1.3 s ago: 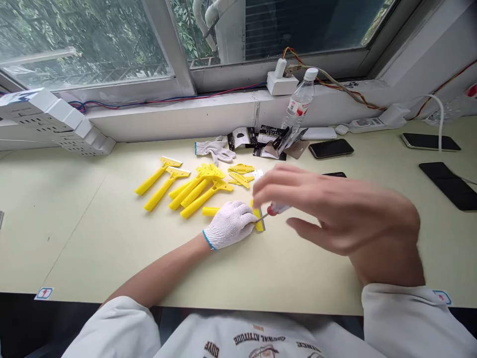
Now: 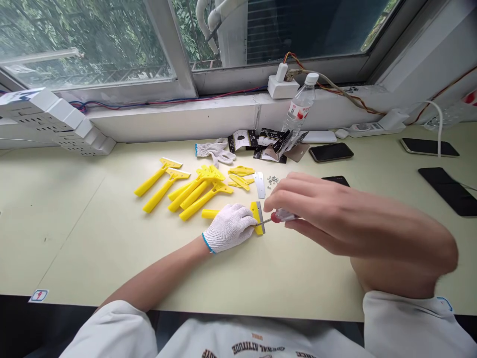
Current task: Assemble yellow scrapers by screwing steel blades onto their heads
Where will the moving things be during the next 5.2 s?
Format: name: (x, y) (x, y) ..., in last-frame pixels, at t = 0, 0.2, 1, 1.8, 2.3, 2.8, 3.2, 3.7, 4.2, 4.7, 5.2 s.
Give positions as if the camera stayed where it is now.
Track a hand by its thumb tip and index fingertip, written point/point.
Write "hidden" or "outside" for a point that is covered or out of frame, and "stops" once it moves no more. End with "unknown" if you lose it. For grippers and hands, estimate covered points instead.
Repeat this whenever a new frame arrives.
screwdriver with clear purple and red handle: (274, 218) (273, 212) (295, 196) (299, 203) stops
yellow scraper: (237, 216) (237, 217) (237, 217) (236, 218) (236, 218) (235, 218) (227, 213) (219, 211) stops
steel scraper blade: (262, 217) (261, 218) (263, 218) (265, 218) (264, 220) (262, 218) (258, 208) (259, 209) (261, 185) stops
left hand: (252, 225)/(255, 224) (253, 225)/(254, 224) (246, 220)/(255, 223) (246, 222)/(257, 222) (246, 226)/(258, 225) (243, 224)/(257, 223) (235, 217)/(250, 213) (229, 207)/(238, 201) stops
right hand: (284, 216)/(277, 222) (273, 217)/(269, 203) (297, 167)/(300, 165) (266, 207)/(260, 181) (262, 218)/(253, 198) (262, 221)/(253, 204) (264, 220)/(255, 198) (261, 219)/(254, 199) (262, 183)/(261, 174) (261, 179)/(262, 170) (257, 240)/(258, 236)

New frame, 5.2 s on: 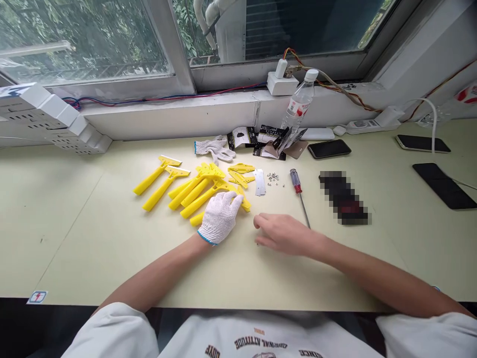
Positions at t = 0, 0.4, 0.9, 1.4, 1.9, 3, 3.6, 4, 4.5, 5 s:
yellow scraper: (220, 209) (221, 208) (221, 208) (229, 212) (243, 221) (243, 229) (237, 232) (235, 231) (226, 222) (195, 185)
small yellow clamp plate: hidden hidden hidden (242, 195) (242, 198) (242, 198) (242, 198) (241, 186) stops
left hand: (232, 204)/(240, 198) (231, 206)/(242, 200) (233, 205)/(242, 199) (239, 211)/(251, 206) (251, 221)/(261, 217) (254, 230)/(251, 231) (252, 230)/(249, 224) (256, 237)/(252, 211) (224, 223)/(231, 219) (205, 190)/(202, 183)
right hand: (258, 236)/(260, 232) (270, 219)/(271, 226) (266, 250)/(260, 229) (272, 215)/(266, 194) (267, 223)/(258, 223) (267, 228)/(263, 228) (281, 201)/(276, 205) (277, 191)/(271, 190) (277, 193)/(275, 190) (280, 193)/(277, 192)

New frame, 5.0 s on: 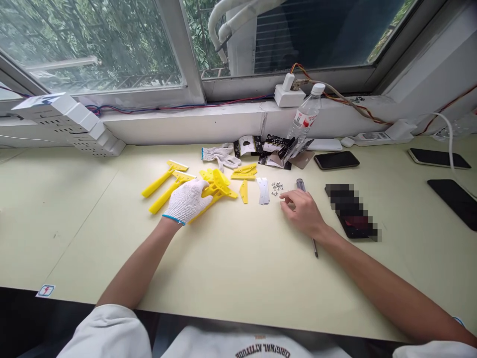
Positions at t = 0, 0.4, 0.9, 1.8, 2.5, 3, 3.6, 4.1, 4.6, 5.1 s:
screwdriver with clear purple and red handle: (303, 190) (303, 190) (303, 190) (312, 217) (327, 206) (314, 212) (304, 215) (302, 216) (297, 217) (293, 211)
yellow scraper: (167, 194) (167, 194) (170, 189) (242, 229) (246, 232) stops
yellow scraper: (162, 179) (162, 179) (163, 178) (174, 177) stops
left hand: (210, 196)/(207, 188) (211, 201)/(205, 193) (182, 186)/(175, 184) (237, 227)/(245, 226) (242, 234)/(258, 229) stops
right hand: (285, 202)/(281, 201) (284, 202)/(282, 202) (287, 200)/(285, 202) (304, 199)/(306, 200) (332, 201)/(344, 195) (317, 207)/(329, 202) (308, 216)/(314, 209) (301, 216)/(303, 211) (305, 220)/(295, 220) (294, 213)/(299, 191)

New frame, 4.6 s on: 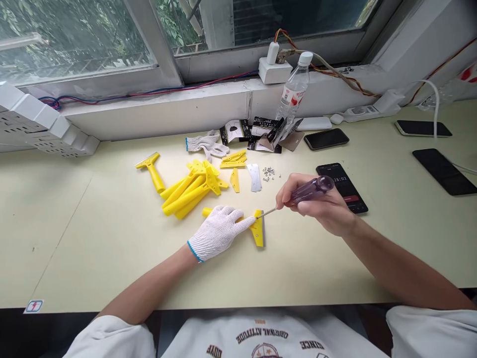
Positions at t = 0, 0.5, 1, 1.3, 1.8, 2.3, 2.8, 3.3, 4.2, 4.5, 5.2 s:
screwdriver with clear purple and red handle: (288, 203) (284, 197) (283, 199) (280, 196) (282, 196) (281, 199) (283, 196) (282, 200) (284, 197) (278, 202) (282, 206)
right hand: (296, 205)/(286, 205) (285, 198)/(289, 175) (293, 201)/(304, 178) (294, 197)/(299, 163) (299, 190)/(305, 174) (312, 189)/(307, 179) (312, 190)/(309, 173) (310, 196)/(309, 174) (298, 195)/(304, 187) (297, 199)/(306, 180) (293, 213)/(310, 195)

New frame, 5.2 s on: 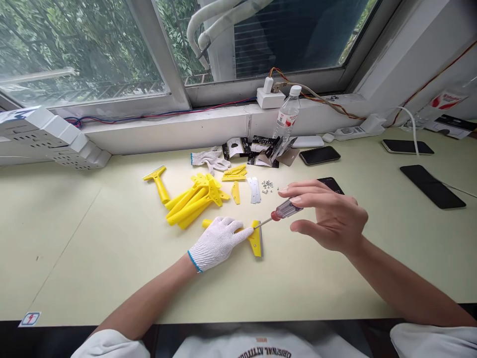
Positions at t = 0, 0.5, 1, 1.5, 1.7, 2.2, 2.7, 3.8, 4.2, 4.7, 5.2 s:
right hand: (288, 223)/(299, 205) (287, 221)/(299, 205) (281, 220)/(301, 199) (287, 216)/(300, 198) (297, 218)/(305, 201) (296, 215)/(294, 198) (293, 211)/(304, 192) (277, 218)/(295, 194) (277, 218)/(295, 196) (286, 215)/(302, 195) (283, 214)/(291, 190)

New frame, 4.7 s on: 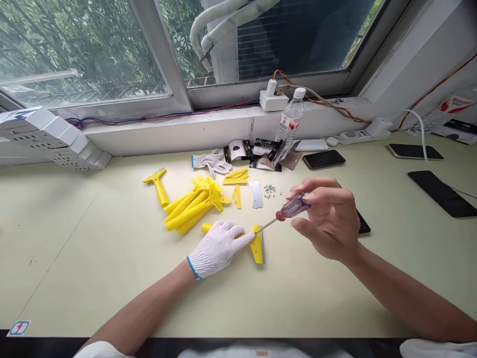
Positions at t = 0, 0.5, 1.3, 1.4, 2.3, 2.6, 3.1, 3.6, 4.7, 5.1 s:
screwdriver with clear purple and red handle: (281, 216) (279, 214) (281, 215) (282, 212) (298, 222) (294, 219) (296, 213) stops
yellow scraper: (238, 239) (238, 240) (237, 239) (237, 239) (237, 240) (235, 238) (230, 228) (234, 234) stops
left hand: (232, 241)/(252, 234) (233, 241)/(252, 235) (231, 241)/(252, 235) (230, 241)/(252, 235) (233, 241)/(250, 236) (232, 240)/(250, 235) (227, 231)/(244, 222) (229, 236)/(247, 228) (234, 241)/(249, 232) (237, 239)/(246, 226)
right hand: (292, 222)/(311, 203) (289, 220)/(298, 196) (286, 220)/(299, 197) (290, 214)/(300, 190) (286, 199)/(285, 191) (284, 195)/(293, 190) (269, 220)/(265, 220) (267, 222)/(263, 224) (258, 246)/(264, 251) (262, 247)/(256, 249)

